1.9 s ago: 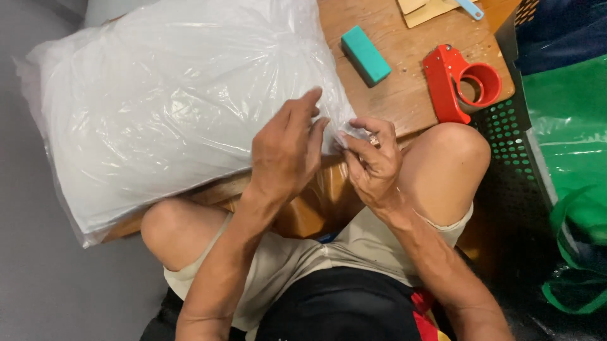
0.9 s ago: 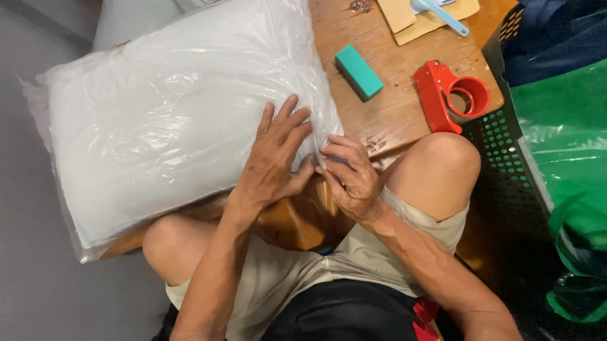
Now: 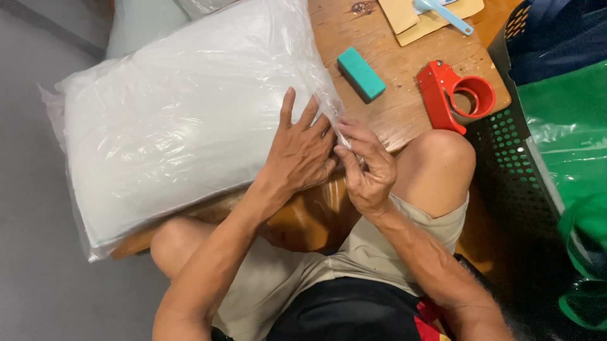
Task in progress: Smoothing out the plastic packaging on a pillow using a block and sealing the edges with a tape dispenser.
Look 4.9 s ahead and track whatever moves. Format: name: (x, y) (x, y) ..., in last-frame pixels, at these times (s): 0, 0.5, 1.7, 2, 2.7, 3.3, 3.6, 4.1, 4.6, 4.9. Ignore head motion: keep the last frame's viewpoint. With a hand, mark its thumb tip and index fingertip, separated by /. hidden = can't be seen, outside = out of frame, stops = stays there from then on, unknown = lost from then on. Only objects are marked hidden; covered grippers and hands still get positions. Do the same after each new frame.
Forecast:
left hand: (337, 150)/(341, 118) (336, 149)/(335, 119) (319, 163)/(323, 135) (307, 160)/(313, 118) (310, 161)/(289, 156) (303, 166)/(285, 162) (303, 166)/(289, 167) (292, 164)/(280, 167) (297, 143)/(303, 118) (297, 151)/(299, 109)
right hand: (335, 147)/(338, 146) (335, 154)/(339, 148) (320, 172)/(319, 166) (334, 153)/(350, 129) (327, 158)/(347, 127) (328, 157)/(346, 128) (325, 156)/(344, 125) (307, 161)/(342, 123) (305, 154)/(337, 117) (409, 107)/(438, 81)

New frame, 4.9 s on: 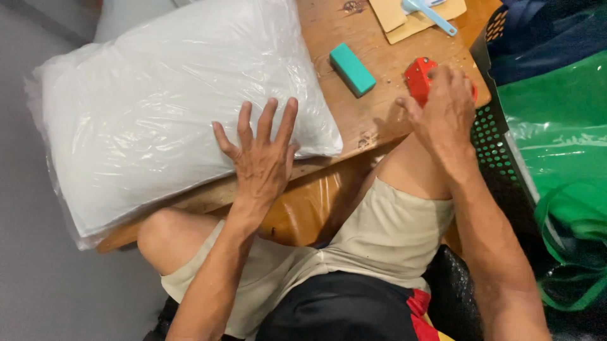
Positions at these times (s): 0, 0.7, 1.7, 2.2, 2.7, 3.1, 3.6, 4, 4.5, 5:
red tape dispenser: (432, 83) (432, 83) (449, 79) (318, 206) (283, 208) (282, 207) (287, 221) (288, 223) (289, 217) (285, 212)
strip of clear tape: hidden hidden hidden hidden hidden (256, 172) (260, 190) (256, 192) (254, 189) (249, 185)
left hand: (291, 143)/(294, 99) (295, 154)/(276, 65) (280, 148)/(262, 124) (236, 177)/(280, 143) (252, 176)/(256, 150) (243, 173)/(249, 154) (247, 179)/(242, 156) (242, 179)/(232, 155) (244, 182)/(229, 152) (245, 186)/(222, 155)
right hand: (398, 102)/(426, 77) (315, 108)/(317, 78) (453, 87)/(451, 98) (335, 213)/(335, 215) (296, 222)/(294, 219) (287, 236)/(296, 217) (295, 246)/(306, 228) (293, 247)/(305, 232) (294, 243)/(304, 227) (286, 237)/(302, 225)

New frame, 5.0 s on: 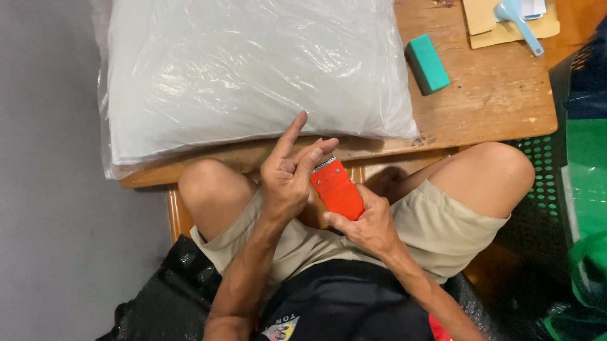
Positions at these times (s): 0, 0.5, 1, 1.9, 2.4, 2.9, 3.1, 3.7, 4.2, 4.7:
red tape dispenser: (337, 189) (348, 197) (426, 175) (494, 80) (496, 92) stops
strip of clear tape: (322, 152) hidden hidden hidden (370, 148) (380, 166) (381, 179) (400, 145) (376, 136) (371, 136)
left hand: (318, 152)/(302, 114) (350, 176)/(348, 145) (373, 207)/(368, 158) (361, 212)/(362, 132) (301, 183)/(348, 123) (370, 237)/(354, 136) (387, 242)/(351, 139) (401, 111)/(368, 94) (368, 109)/(377, 108) (382, 118)/(376, 114)
right hand: (329, 215)/(347, 207) (329, 209)/(339, 201) (401, 185)/(417, 181) (452, 88)/(493, 89) (396, 143)/(395, 126) (384, 177)/(400, 165) (392, 189)/(411, 180) (416, 140)/(441, 120) (388, 127)/(410, 112) (380, 127)/(403, 113)

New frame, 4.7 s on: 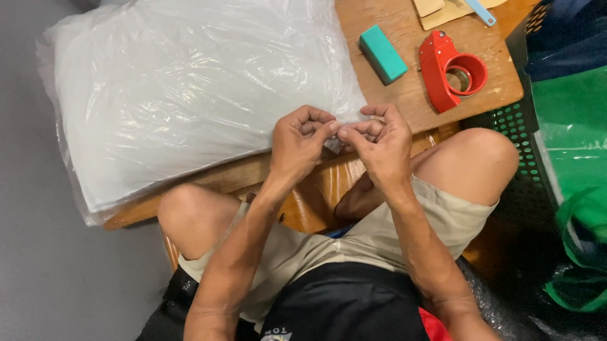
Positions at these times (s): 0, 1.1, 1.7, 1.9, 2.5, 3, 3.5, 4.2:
strip of clear tape: (334, 141) (332, 140) (331, 143) (328, 142) (320, 144) hidden hidden hidden
left hand: (339, 123)/(334, 119) (330, 123)/(312, 112) (328, 130)/(311, 117) (326, 131)/(311, 119) (314, 135)/(290, 113) (311, 114)/(317, 106) (333, 128)/(339, 73) (311, 139)/(339, 77)
right hand: (341, 130)/(362, 111) (333, 127)/(367, 99) (339, 140)/(332, 145) (329, 136)/(328, 146) (321, 141)/(326, 146) (322, 144)/(325, 152) (318, 146)/(325, 149) (310, 146)/(311, 145)

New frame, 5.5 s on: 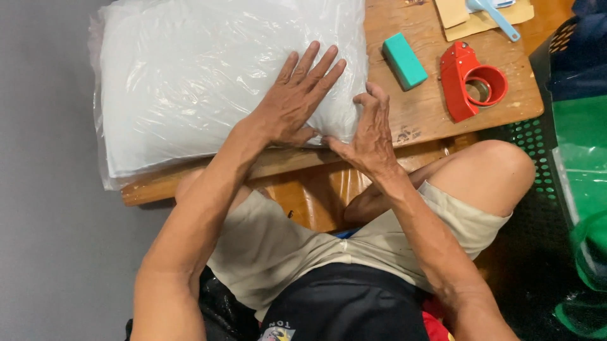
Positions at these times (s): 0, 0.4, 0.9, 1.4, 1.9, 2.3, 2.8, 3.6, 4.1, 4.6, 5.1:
left hand: (313, 130)/(343, 65) (303, 146)/(295, 77) (299, 137)/(284, 77) (306, 124)/(286, 76) (324, 121)/(285, 69) (325, 117)/(284, 67) (328, 135)/(284, 70) (326, 132)/(285, 73) (329, 141)/(285, 74) (330, 130)/(284, 73) (345, 121)/(346, 69)
right hand: (326, 138)/(356, 101) (319, 130)/(361, 94) (312, 127)/(356, 88) (305, 125)/(351, 77) (321, 140)/(353, 81) (336, 132)/(351, 83) (329, 138)/(349, 82) (318, 119)/(350, 80) (308, 132)/(349, 81) (326, 154)/(359, 81) (349, 111)/(366, 67)

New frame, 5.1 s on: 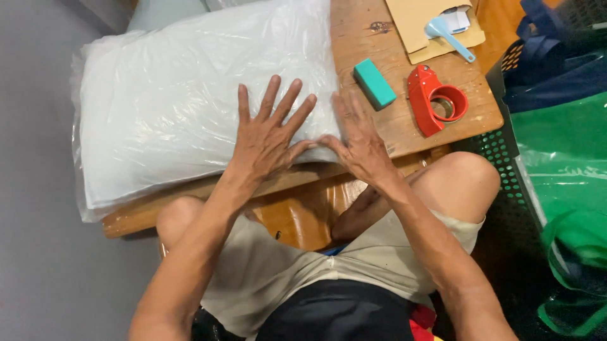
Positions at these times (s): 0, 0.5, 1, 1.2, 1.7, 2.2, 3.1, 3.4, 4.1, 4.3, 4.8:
red tape dispenser: (434, 100) (433, 89) (396, 154) (357, 180) (332, 191) (328, 200) (328, 200) (334, 197) (336, 189) (389, 158) (438, 93)
strip of clear tape: hidden hidden hidden hidden hidden (308, 161) (306, 160) (322, 167) hidden hidden hidden
left hand: (320, 144)/(317, 97) (312, 141)/(270, 66) (281, 139)/(308, 102) (267, 138)/(312, 111) (308, 153)/(300, 130) (305, 153)/(295, 125) (299, 150)/(282, 117) (325, 173)/(303, 129) (355, 231)/(361, 191) (356, 218)/(365, 195) (305, 233)/(292, 138)
right hand: (324, 135)/(336, 94) (419, 109)/(437, 98) (401, 171)/(403, 157) (370, 199)/(368, 182) (326, 227)/(341, 193) (324, 233)/(339, 211) (322, 229)/(337, 210) (325, 222)/(338, 205) (330, 222)/(336, 209) (367, 178)/(383, 168) (419, 111)/(445, 100)

